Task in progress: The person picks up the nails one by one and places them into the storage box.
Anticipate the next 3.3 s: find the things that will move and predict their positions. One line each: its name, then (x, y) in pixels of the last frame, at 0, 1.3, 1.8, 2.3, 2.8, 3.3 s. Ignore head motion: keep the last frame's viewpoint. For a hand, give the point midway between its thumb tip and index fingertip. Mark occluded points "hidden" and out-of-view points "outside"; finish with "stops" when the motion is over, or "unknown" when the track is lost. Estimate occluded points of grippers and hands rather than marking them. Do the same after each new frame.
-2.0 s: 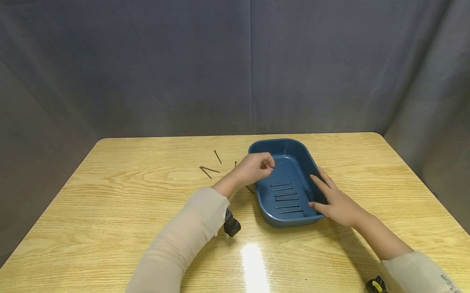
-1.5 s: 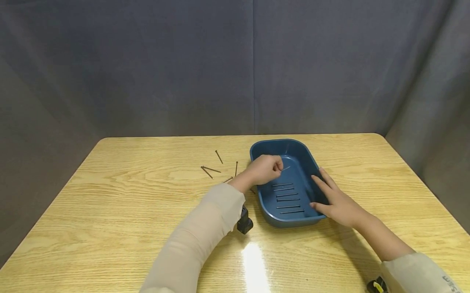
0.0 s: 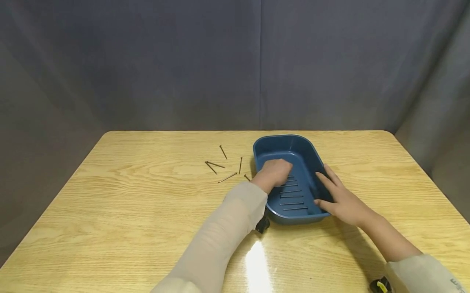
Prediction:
left hand: (285, 172) (285, 171) (286, 170) (290, 169) (294, 165) unknown

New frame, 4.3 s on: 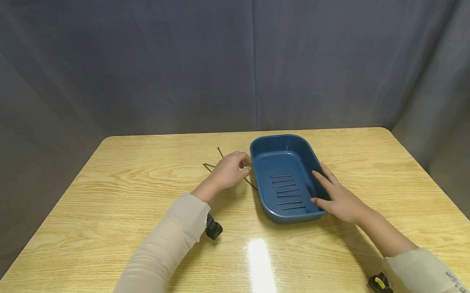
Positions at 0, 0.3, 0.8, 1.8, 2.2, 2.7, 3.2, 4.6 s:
dark metal nail: hidden hidden (229, 177) (230, 178) (230, 179) (231, 179) (239, 168) hidden
left hand: (250, 165) (242, 169) (233, 173) (229, 178) (229, 179) (230, 178) (237, 169) unknown

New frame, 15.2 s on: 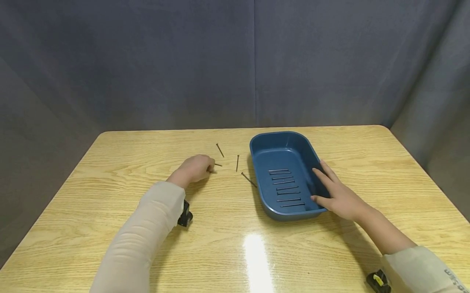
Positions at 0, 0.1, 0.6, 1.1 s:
dark metal nail: (212, 172) (213, 171) (225, 165) hidden
left hand: (212, 171) (213, 171) (225, 166) unknown

